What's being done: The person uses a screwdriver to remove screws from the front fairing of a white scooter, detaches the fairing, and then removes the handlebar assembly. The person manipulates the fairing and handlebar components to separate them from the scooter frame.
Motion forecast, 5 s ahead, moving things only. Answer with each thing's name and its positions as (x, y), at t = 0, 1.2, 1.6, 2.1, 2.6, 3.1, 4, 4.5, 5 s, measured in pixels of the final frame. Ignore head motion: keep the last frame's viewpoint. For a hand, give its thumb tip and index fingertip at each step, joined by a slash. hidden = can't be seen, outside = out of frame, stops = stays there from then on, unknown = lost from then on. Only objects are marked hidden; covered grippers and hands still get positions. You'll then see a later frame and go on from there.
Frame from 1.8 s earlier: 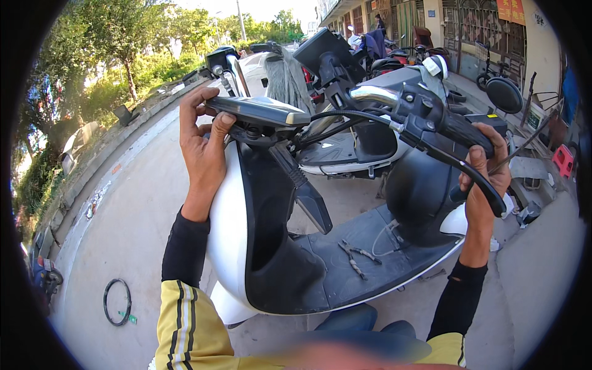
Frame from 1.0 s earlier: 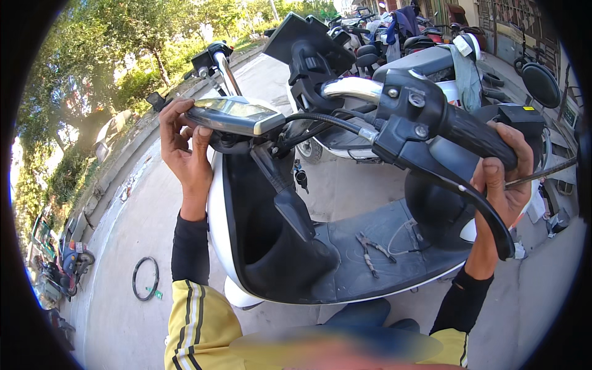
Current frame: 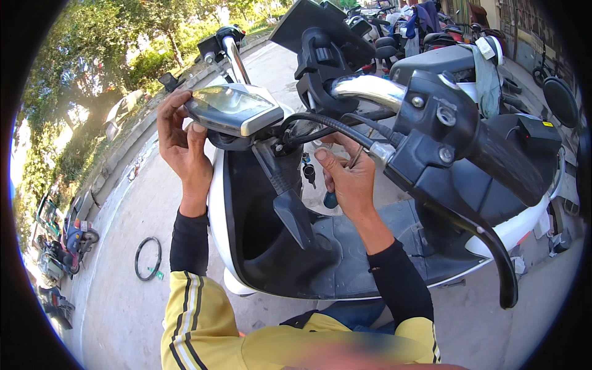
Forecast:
long screwdriver with dark teal handle: (353, 161) (326, 151) (335, 154) (359, 153) (327, 165) (320, 172) (338, 155) (337, 150) hidden
left hand: (201, 120)/(181, 93) (236, 131)/(184, 95) (233, 128)/(185, 93) (223, 116)/(184, 92) (223, 114)/(184, 90) (228, 126)/(183, 96) (233, 127)/(188, 96) (227, 121)/(185, 93) (226, 121)/(187, 91)
right hand: (318, 157)/(327, 142) (294, 145)/(300, 130) (301, 150)/(305, 136) (372, 161)/(373, 154) (328, 173)/(325, 177) (321, 180)/(317, 188) (338, 161)/(344, 164) (345, 151)/(352, 150) (345, 122)/(357, 117)

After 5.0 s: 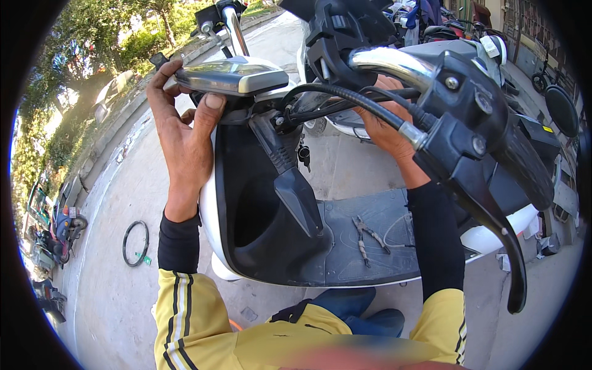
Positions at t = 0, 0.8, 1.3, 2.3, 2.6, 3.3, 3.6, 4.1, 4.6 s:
long screwdriver with dark teal handle: hidden hidden hidden (330, 123) (328, 147) (567, 242) (551, 255) hidden (49, 190)
scooter handlebar assembly with display: (279, 88) (279, 87) (280, 88) (278, 87) (280, 85) (261, 104) (263, 102) (235, 129) (266, 84)
left hand: (220, 94)/(178, 63) (220, 92)/(176, 64) (222, 92)/(180, 65) (233, 106)/(177, 69) (236, 102)/(176, 68) (247, 97)/(188, 60) (248, 92)/(183, 57) (207, 91)/(183, 74) (240, 196)/(205, 171)
right hand: (348, 104)/(360, 99) (333, 103)/(347, 101) (327, 104)/(339, 103) (328, 123)/(340, 153) (331, 147)/(334, 180) (567, 203)/(555, 152) (535, 216)/(509, 182) unknown

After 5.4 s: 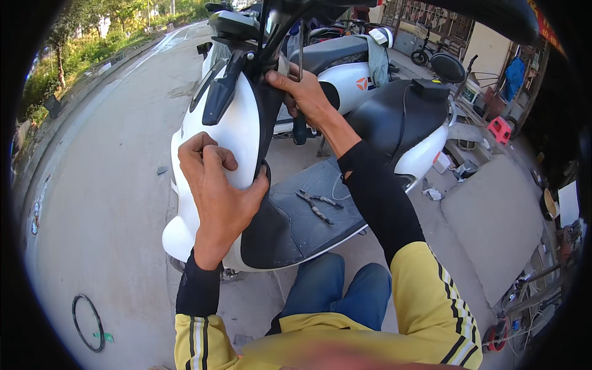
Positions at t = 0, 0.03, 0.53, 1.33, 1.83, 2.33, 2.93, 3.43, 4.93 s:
long screwdriver with dark teal handle: (300, 88) (299, 81) (288, 93) (266, 69) hidden hidden (271, 99) (266, 103) (291, 94)
scooter handlebar assembly with display: (264, 42) (263, 39) (245, 50) (235, 65) (228, 95) (228, 117) (243, 112) (227, 129) (240, 84)
left hand: (254, 170)/(228, 166) (254, 170)/(228, 166) (241, 171)/(216, 174) (217, 189)/(199, 199) (220, 227)/(201, 216) unknown
right hand: (269, 78)/(270, 71) (269, 77)/(270, 72) (261, 75)/(263, 71) (244, 91)/(259, 76) (245, 107)/(258, 85) (249, 118)/(258, 95) (263, 110)/(256, 103) (263, 106)/(258, 98) (271, 110)/(261, 89)

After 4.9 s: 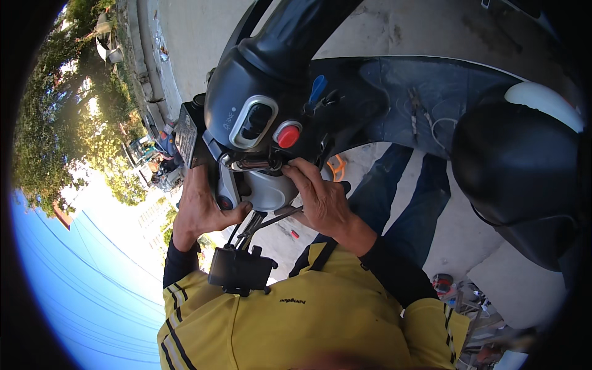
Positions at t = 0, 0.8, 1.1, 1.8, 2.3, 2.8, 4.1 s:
long screwdriver with dark teal handle: (294, 211) (308, 203) (377, 209) (404, 233) (392, 229) (513, 206) (453, 148)
scooter handlebar assembly with display: (262, 185) (262, 182) (259, 185) (255, 180) (255, 158) (274, 147) (241, 128)
left hand: (244, 205)/(216, 153) (241, 202)/(193, 142) (236, 203)/(184, 144) (233, 198)/(181, 156) (224, 181)/(183, 151) (223, 243)/(204, 209) (214, 206)/(196, 200)
right hand: (285, 208)/(286, 164) (296, 208)/(307, 168) (350, 216)/(354, 200) (393, 256)/(397, 240) (381, 252)/(388, 235) (479, 230)/(503, 209) (471, 138)/(459, 119)

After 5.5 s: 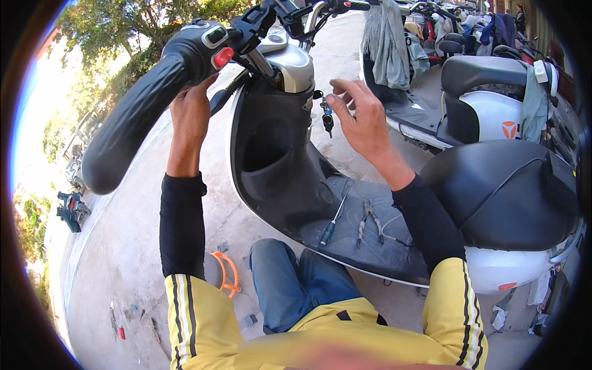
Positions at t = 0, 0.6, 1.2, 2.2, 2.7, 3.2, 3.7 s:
scooter handlebar assembly with display: (287, 61) (281, 64) (274, 68) (268, 73) (271, 74) (297, 63) (322, 30)
left hand: (209, 76)/(207, 62) (215, 85)/(205, 68) (215, 60)/(212, 57) (207, 78)/(206, 77) (205, 83)/(212, 71) (238, 73)/(235, 57) (258, 47)/(244, 36)
right hand: (329, 102)/(334, 89) (272, 54)/(287, 48) (267, 49)/(285, 38) (282, 91)/(301, 60) (285, 87)/(301, 63) (294, 84)/(302, 49) (313, 86)/(319, 65)

